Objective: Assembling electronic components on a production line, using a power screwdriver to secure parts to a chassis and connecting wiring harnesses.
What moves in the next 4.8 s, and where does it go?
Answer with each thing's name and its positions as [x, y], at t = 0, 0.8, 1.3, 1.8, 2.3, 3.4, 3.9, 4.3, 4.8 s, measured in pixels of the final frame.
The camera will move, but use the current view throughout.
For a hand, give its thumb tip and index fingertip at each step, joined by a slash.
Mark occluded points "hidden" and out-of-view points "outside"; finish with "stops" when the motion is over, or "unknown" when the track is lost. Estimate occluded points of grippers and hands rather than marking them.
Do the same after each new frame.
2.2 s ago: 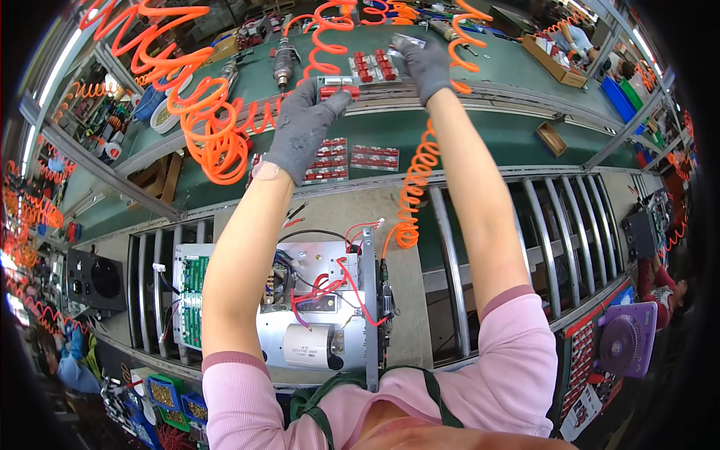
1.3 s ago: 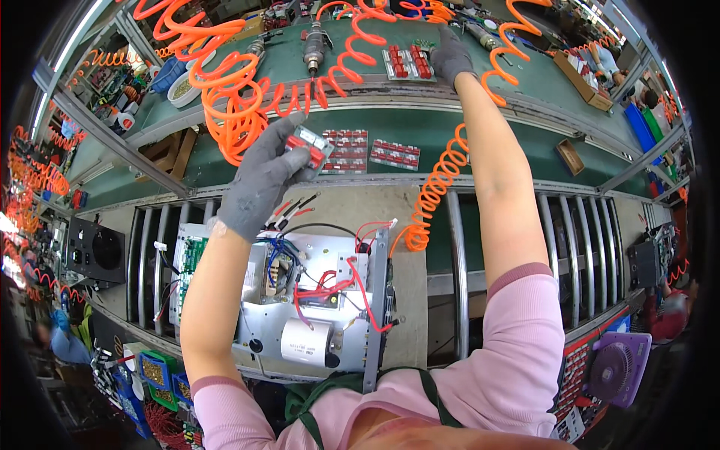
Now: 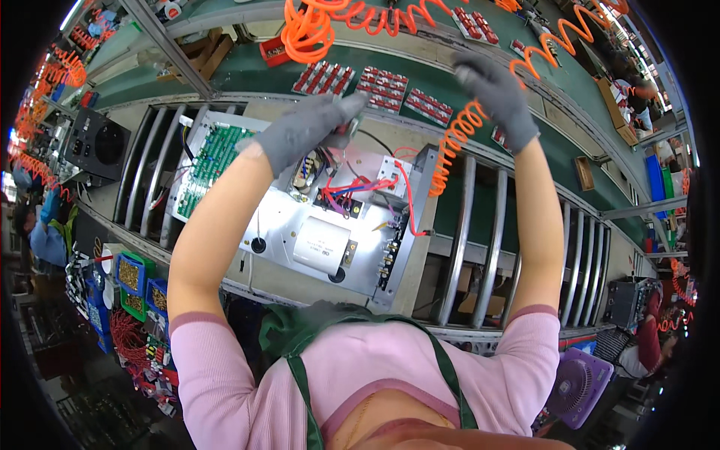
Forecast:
small circuit board with red capacitors: [343, 129] [373, 159] stops
pneumatic screwdriver: hidden hidden hidden hidden hidden outside [533, 393] [448, 366] [440, 285]
left hand: [362, 101]/[352, 121] [339, 155]/[349, 147] [338, 148]/[338, 143] [281, 119]/[283, 103] [217, 289]/[216, 284] [132, 269]/[130, 267] [185, 230]/[192, 210] [267, 244]/[285, 228] [291, 241]/[309, 213]
right hand: [464, 72]/[460, 56] [386, 165]/[382, 151] [392, 141]/[389, 120] [418, 270]/[419, 264] [403, 244]/[407, 244] outside [561, 440]/[649, 370] [481, 411]/[589, 279] [474, 316]/[498, 146]

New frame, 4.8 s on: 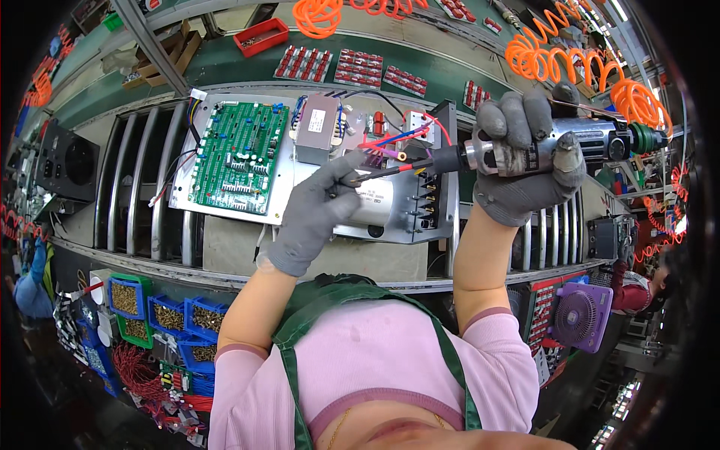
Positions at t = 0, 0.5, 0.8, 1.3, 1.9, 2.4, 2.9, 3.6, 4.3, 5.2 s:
pneumatic screwdriver: [546, 148] [532, 139] [532, 139] [530, 142] [516, 94] [485, 60] [478, 61] [471, 65] [470, 78] [458, 84]
left hand: [355, 190]/[363, 163] [371, 189]/[370, 164] [368, 183]/[370, 171] [370, 186]/[367, 170] [357, 116]/[362, 99] [379, 133]/[371, 125] [371, 131]/[375, 131] [363, 130]/[364, 121] [370, 128]/[359, 125] [375, 136]/[362, 129]
right hand: [570, 155]/[559, 79] [565, 141]/[554, 87] [560, 141]/[554, 84] [558, 151]/[551, 85] [554, 101]/[533, 65] [486, 62]/[471, 39] [469, 64]/[453, 61] [458, 66]/[453, 48] [428, 96]/[429, 64] [394, 116]/[397, 89]

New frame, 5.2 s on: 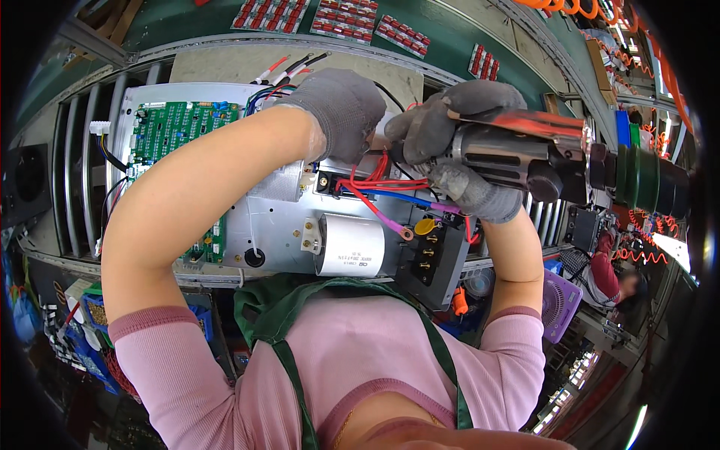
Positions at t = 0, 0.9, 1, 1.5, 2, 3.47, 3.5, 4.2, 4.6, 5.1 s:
pneumatic screwdriver: [529, 157] [566, 96] [565, 95] [572, 101] [566, 101] [510, 60] [511, 58] [575, 128] [567, 237] hidden
left hand: [363, 146]/[345, 131] outside/[381, 49] [361, 24]/[379, 47] [356, 96]/[344, 80] [356, 98]/[343, 83] [348, 109]/[354, 86] [348, 109]/[354, 85] [339, 96]/[356, 80] [333, 75]/[334, 59] [295, 63]/[304, 30]
right hand: [409, 183]/[419, 119] [591, 100]/[603, 40] [605, 112]/[595, 50] [615, 125]/[603, 65] [580, 107]/[572, 44] [392, 85]/[397, 16] [394, 84]/[401, 16] [587, 146]/[566, 98] [548, 238]/[555, 201] [396, 163]/[397, 161]

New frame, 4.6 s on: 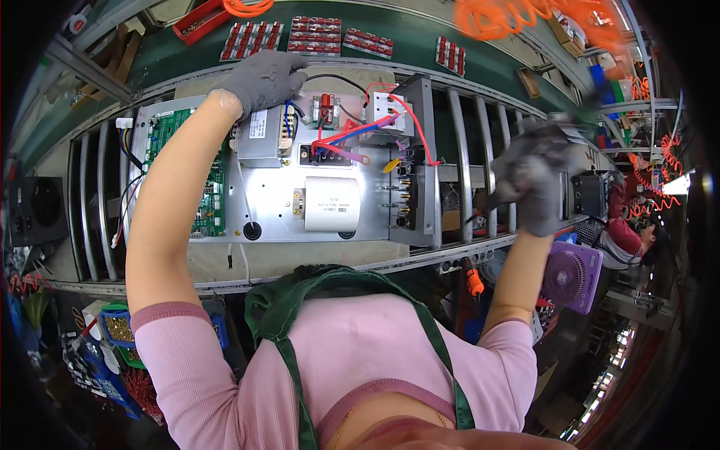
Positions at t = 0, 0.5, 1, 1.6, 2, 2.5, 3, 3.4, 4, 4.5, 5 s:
red wire with ring terminals: hidden hidden hidden hidden hidden hidden hidden [203, 435] [135, 229] [336, 127] [295, 175]
blue wire with ring terminals: hidden hidden hidden hidden hidden hidden hidden [227, 441] [176, 262] [333, 119] [268, 280]
left hand: [299, 73]/[300, 64] [264, 64]/[267, 41] [239, 318]/[234, 313] [209, 344]/[202, 343] [212, 389]/[212, 391] [224, 410]/[227, 412] [227, 398]/[230, 399] [205, 434]/[203, 427] [180, 266]/[193, 259] [345, 143]/[338, 130] [289, 213]/[314, 206]
right hand: [518, 157]/[517, 125] [385, 157]/[387, 156] [449, 151]/[445, 152] [208, 292]/[200, 286] [210, 328]/[209, 323] [208, 327]/[212, 320] [202, 327]/[201, 324] [198, 319]/[197, 315] [321, 270]/[314, 259] [413, 132]/[415, 101] [388, 210]/[388, 183]

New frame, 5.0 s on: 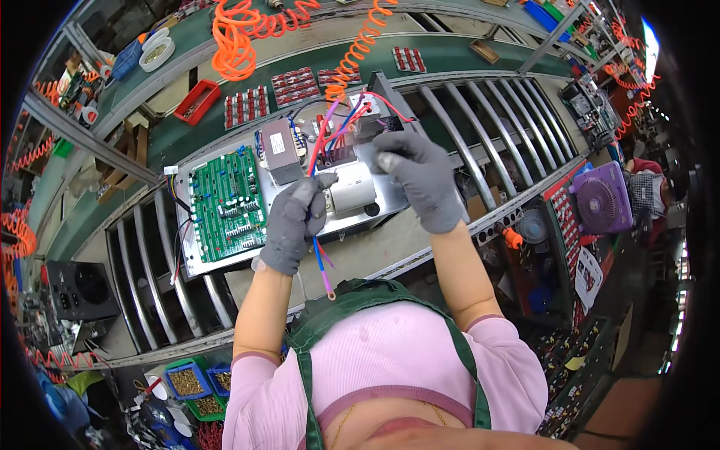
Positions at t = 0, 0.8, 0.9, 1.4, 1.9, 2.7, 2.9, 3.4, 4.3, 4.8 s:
red wire with ring terminals: [315, 157] [340, 177] [353, 182] [355, 188] [352, 189] [379, 166] [391, 174] [395, 188] [378, 176] [369, 178]
blue wire with ring terminals: [316, 247] [354, 193] [364, 194] [363, 202] [363, 202] [413, 262] [406, 260] [397, 260] hidden hidden
left hand: [318, 183]/[336, 180] [362, 199]/[362, 193] [369, 203]/[365, 197] [366, 213]/[363, 207] [370, 214]/[363, 214] [366, 173]/[370, 160] [371, 184]/[372, 170] [370, 178]/[375, 171] [354, 156]/[362, 154] [350, 161]/[357, 155]
right hand: [386, 155]/[379, 139] [386, 170]/[384, 148] [382, 171]/[382, 150] [379, 166]/[375, 159] [371, 179]/[363, 165] [407, 197]/[403, 186] [395, 193]/[389, 184] [385, 192]/[385, 190] [372, 188]/[374, 181] [373, 190]/[373, 181]

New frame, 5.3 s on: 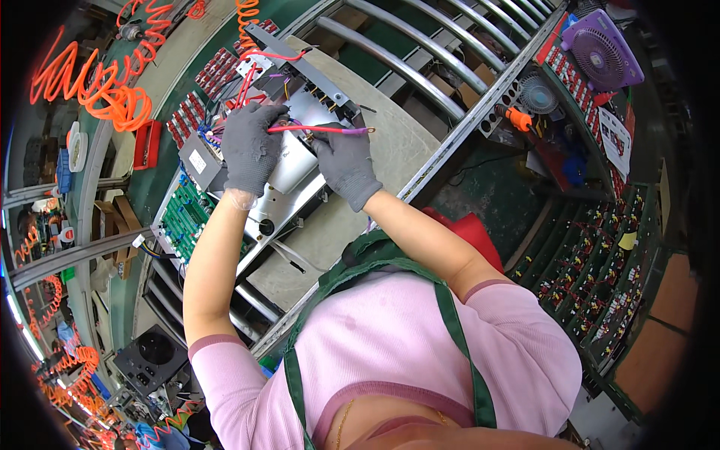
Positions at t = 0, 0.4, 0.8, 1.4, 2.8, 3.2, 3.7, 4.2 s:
red wire with ring terminals: [308, 128] [303, 130] [304, 126] [308, 123] [305, 123] [307, 122] [307, 122] [293, 131]
blue wire with ring terminals: hidden hidden [344, 217] [348, 209] [354, 207] [350, 206] [354, 203] [361, 192]
left hand: [279, 123]/[282, 110] [279, 122]/[280, 110] [281, 116]/[281, 106] [279, 115]/[281, 105] [282, 117]/[283, 104] [279, 117]/[283, 102] [281, 118]/[283, 102] [256, 132]/[254, 105]
right hand: [315, 142]/[316, 134] [316, 146]/[314, 133] [311, 130]/[314, 130] [314, 130]/[314, 130] [305, 128]/[311, 133] [305, 133]/[317, 131] [312, 124]/[316, 126] [319, 134]/[316, 123]

